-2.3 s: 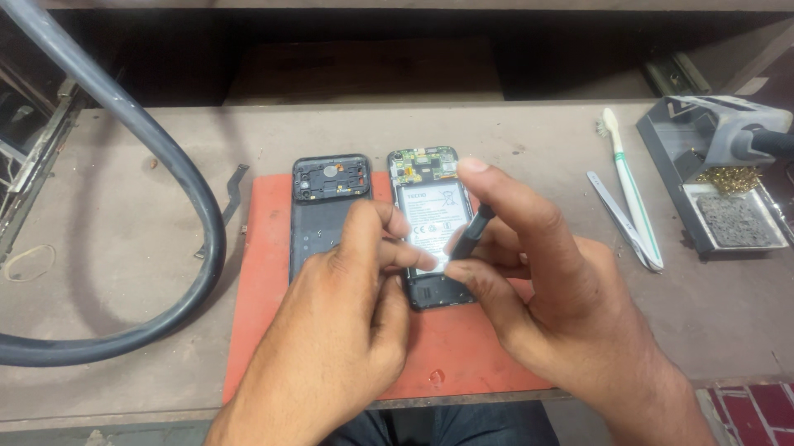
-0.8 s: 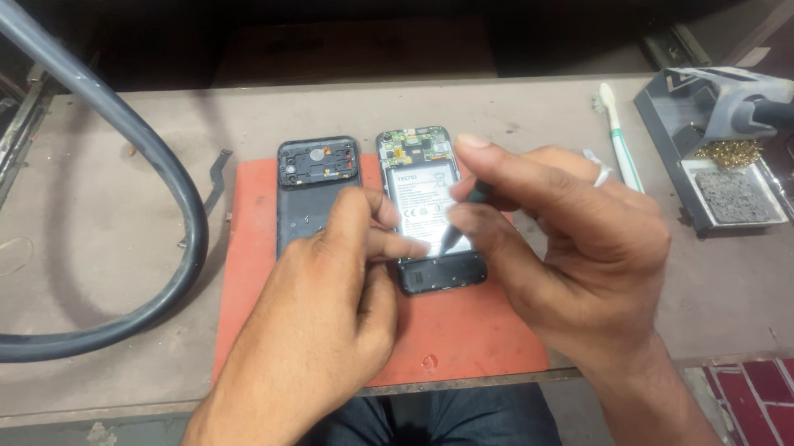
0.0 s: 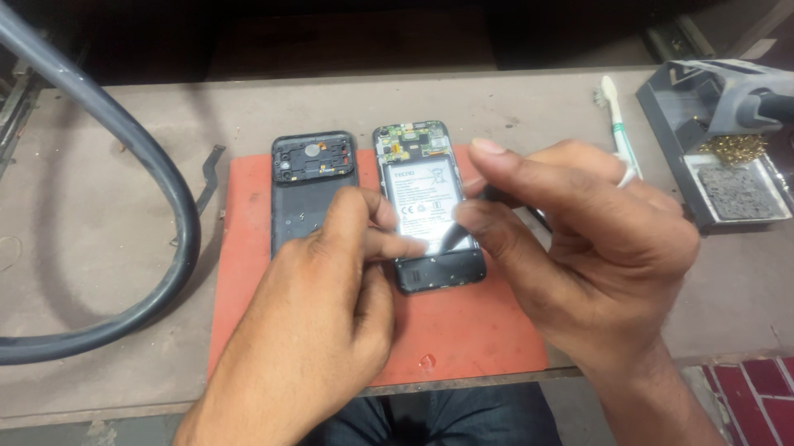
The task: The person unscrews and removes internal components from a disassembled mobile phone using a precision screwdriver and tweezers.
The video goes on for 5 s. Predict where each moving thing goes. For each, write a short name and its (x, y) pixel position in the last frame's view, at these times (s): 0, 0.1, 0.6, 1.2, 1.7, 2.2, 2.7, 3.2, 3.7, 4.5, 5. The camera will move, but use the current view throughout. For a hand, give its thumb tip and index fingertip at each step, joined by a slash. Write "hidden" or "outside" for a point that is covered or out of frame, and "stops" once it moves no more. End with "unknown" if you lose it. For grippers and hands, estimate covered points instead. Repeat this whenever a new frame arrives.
blue and black precision screwdriver: (469, 216) (468, 216) (464, 209) (462, 210) (469, 210) (473, 209) (477, 209) (471, 206) (478, 207) (510, 165) (518, 165)
left hand: (373, 271)/(377, 227) (373, 269)/(377, 226) (367, 269)/(375, 229) (369, 275)/(379, 231) (369, 276)/(376, 233) (369, 278)/(376, 238) (367, 280)/(375, 240) (365, 281)/(372, 246) (365, 282)/(372, 243) (296, 246)/(300, 231) (296, 248)/(307, 241)
right hand: (468, 207)/(482, 147) (479, 208)/(486, 151) (456, 213)/(469, 150) (457, 204)/(479, 144) (481, 209)/(493, 154) (481, 205)/(499, 141) (470, 202)/(493, 150) (464, 230)/(482, 165) (448, 227)/(476, 142) (482, 196)/(564, 90) (487, 192)/(572, 74)

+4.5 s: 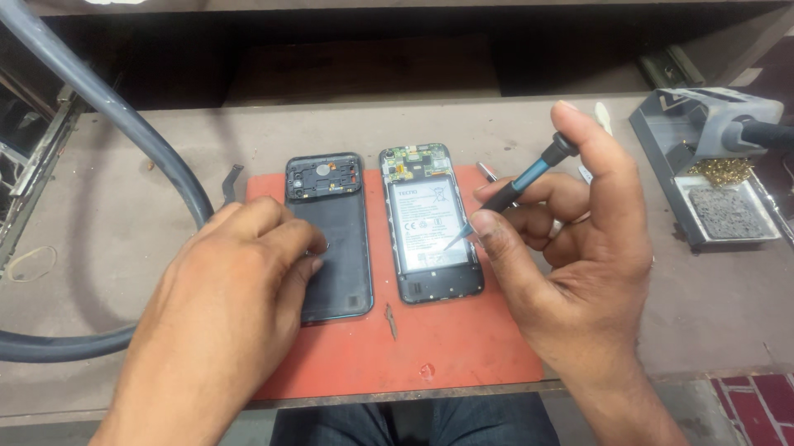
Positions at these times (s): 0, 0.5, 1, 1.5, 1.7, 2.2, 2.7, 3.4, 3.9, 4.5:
blue and black precision screwdriver: (512, 190) (520, 190) (534, 183) (542, 186) (544, 191) (548, 191) (548, 190) (539, 193) (533, 195) (548, 188)
tiny silver screw: hidden hidden hidden (429, 259) (434, 255) (444, 252) (444, 252) (443, 255) (441, 256) hidden
left hand: (310, 263)/(314, 248) (310, 264)/(320, 258) (392, 274)/(389, 268) (420, 262)/(401, 248) (418, 263)/(390, 245) (438, 256)/(403, 249) (439, 253)/(405, 244) (435, 259)/(401, 242) (437, 261)/(396, 223) (397, 256)/(402, 223)
right hand: (486, 218)/(561, 122) (490, 215)/(568, 108) (508, 210)/(602, 114) (511, 205)/(606, 112) (511, 211)/(609, 120) (509, 211)/(617, 115) (513, 206)/(613, 115) (512, 208)/(608, 116) (499, 214)/(601, 114) (518, 205)/(616, 120)

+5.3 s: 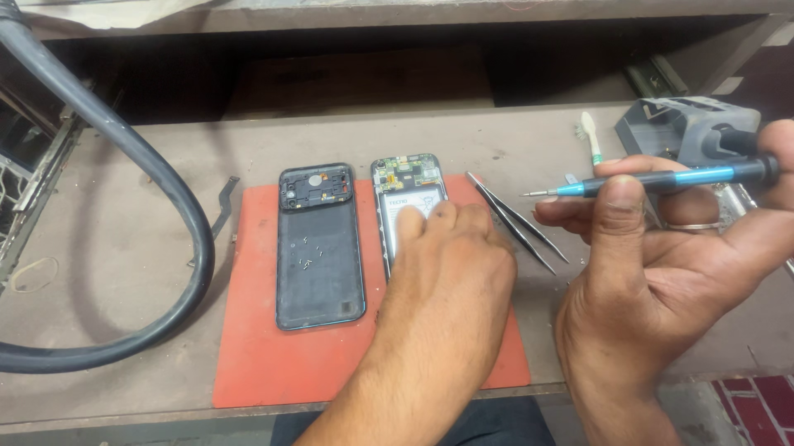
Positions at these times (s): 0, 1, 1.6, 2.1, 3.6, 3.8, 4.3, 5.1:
blue and black precision screwdriver: (649, 183) (517, 196) (493, 218) (476, 222) (437, 244) stops
tiny silver screw: hidden hidden (411, 271) (408, 272) hidden hidden hidden (394, 283)
left hand: (478, 292)/(482, 271) (399, 270)/(374, 254) (404, 273)/(375, 251) (397, 275)/(370, 250) (364, 291)/(368, 273) (360, 292)/(367, 272) (356, 301)/(369, 279) (356, 304)/(369, 277)
right hand: (614, 199)/(750, 158) (487, 210)/(584, 119) (465, 247)/(557, 141) (449, 258)/(530, 149) (418, 269)/(456, 176) (416, 273)/(451, 180) (418, 275)/(457, 176) (419, 270)/(460, 173)

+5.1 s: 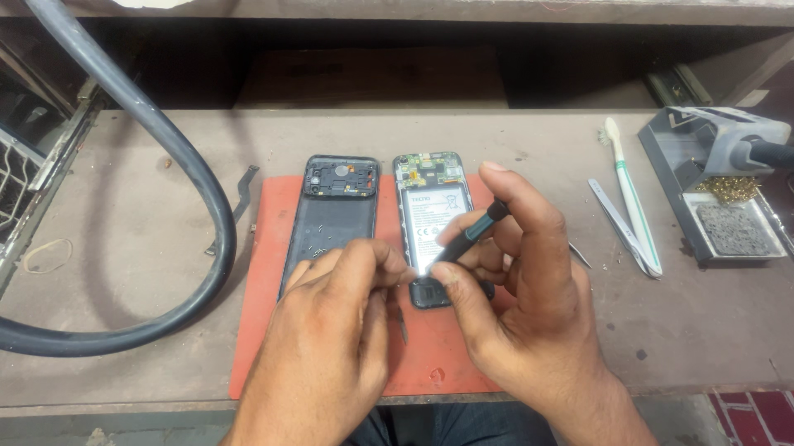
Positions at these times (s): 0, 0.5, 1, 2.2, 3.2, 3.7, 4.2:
blue and black precision screwdriver: (465, 239) (467, 238) (466, 241) (463, 239) (428, 248) (435, 234) (436, 228)
left hand: (377, 298)/(391, 271) (377, 303)/(388, 272) (374, 302)/(388, 275) (373, 301)/(390, 275) (368, 293)/(388, 261) (357, 294)/(388, 258) (358, 284)/(388, 254)
right hand: (442, 265)/(493, 168) (442, 264)/(494, 170) (445, 266)/(491, 173) (442, 261)/(490, 170) (429, 272)/(415, 192) (422, 254)/(419, 181) (428, 243)/(426, 174)

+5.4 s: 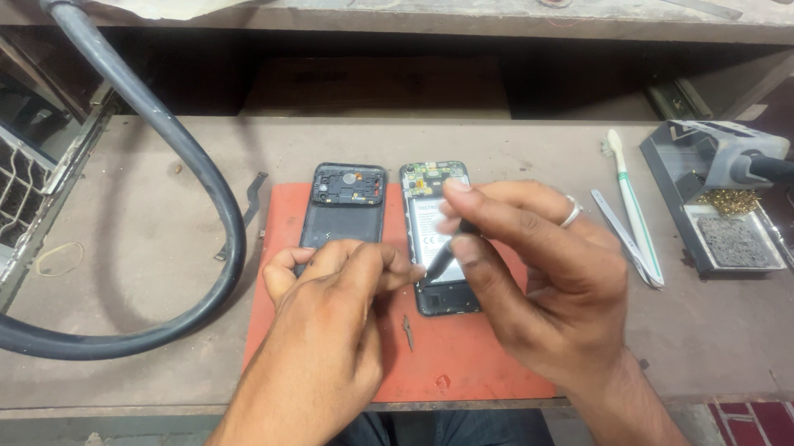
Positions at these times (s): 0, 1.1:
right hand: (460, 243)/(458, 191) (443, 253)/(460, 192)

